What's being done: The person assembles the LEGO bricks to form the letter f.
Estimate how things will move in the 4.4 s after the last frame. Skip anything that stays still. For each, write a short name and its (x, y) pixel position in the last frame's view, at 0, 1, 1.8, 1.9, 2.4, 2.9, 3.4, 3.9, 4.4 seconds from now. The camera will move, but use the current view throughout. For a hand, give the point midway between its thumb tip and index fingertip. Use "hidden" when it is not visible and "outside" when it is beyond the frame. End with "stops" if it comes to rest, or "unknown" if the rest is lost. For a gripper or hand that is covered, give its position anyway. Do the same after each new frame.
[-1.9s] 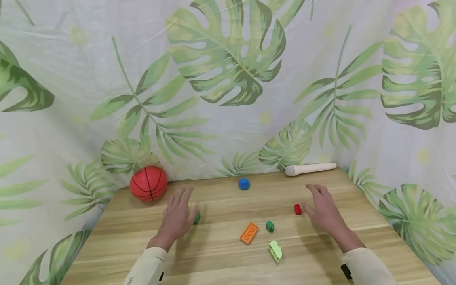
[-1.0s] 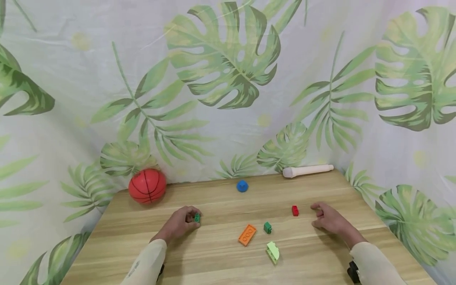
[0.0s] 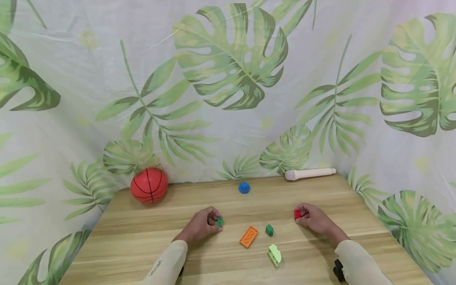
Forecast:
small red LEGO brick: (298, 214) (295, 213) (239, 205) (233, 206) (220, 215) (219, 217) stops
right hand: (286, 215) (282, 215) (228, 207) (223, 208) (211, 218) (211, 220) stops

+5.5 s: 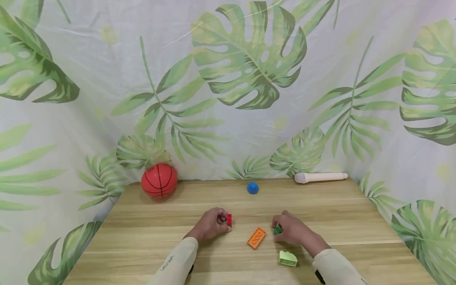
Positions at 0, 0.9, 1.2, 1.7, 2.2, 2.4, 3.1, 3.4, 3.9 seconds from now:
flat orange LEGO plate: (256, 237) (253, 237) (254, 232) (257, 233) (258, 234) (257, 233) (242, 215) (230, 215) (230, 217)
right hand: (265, 233) (244, 237) (243, 234) (249, 224) (245, 234) (246, 234) (232, 215) (222, 215) (221, 216)

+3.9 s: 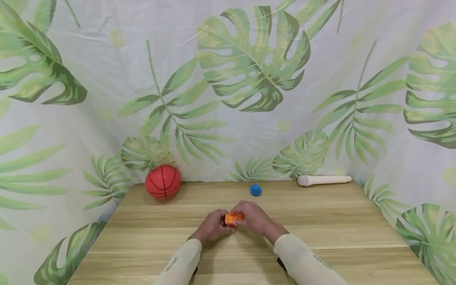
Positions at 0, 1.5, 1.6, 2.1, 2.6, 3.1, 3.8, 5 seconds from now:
right hand: (224, 218) (225, 220) (226, 220) (226, 219) (241, 216) (272, 225) (271, 231) (274, 234)

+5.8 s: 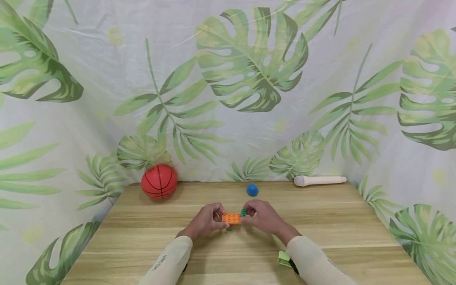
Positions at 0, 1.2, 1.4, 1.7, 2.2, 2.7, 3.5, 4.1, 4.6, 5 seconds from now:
small dark green LEGO brick: (244, 213) (230, 214) stops
light green curved LEGO brick: (284, 259) (284, 259) (284, 259) (284, 259) (284, 259) (284, 259) (279, 241) (282, 243) (284, 243) (276, 234)
right hand: (234, 216) (221, 219) (221, 219) (222, 218) (232, 220) (275, 258) (271, 241) (269, 244) (268, 244) (261, 234)

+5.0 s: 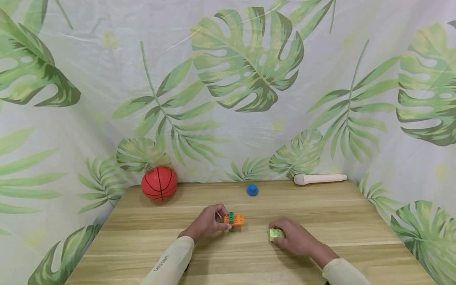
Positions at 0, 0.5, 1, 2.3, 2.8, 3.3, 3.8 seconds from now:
light green curved LEGO brick: (276, 234) (245, 212) (237, 209) (235, 214) (235, 213) (241, 212) (242, 213)
right hand: (261, 233) (233, 210) (224, 208) (223, 214) (226, 213) (233, 212) (236, 218)

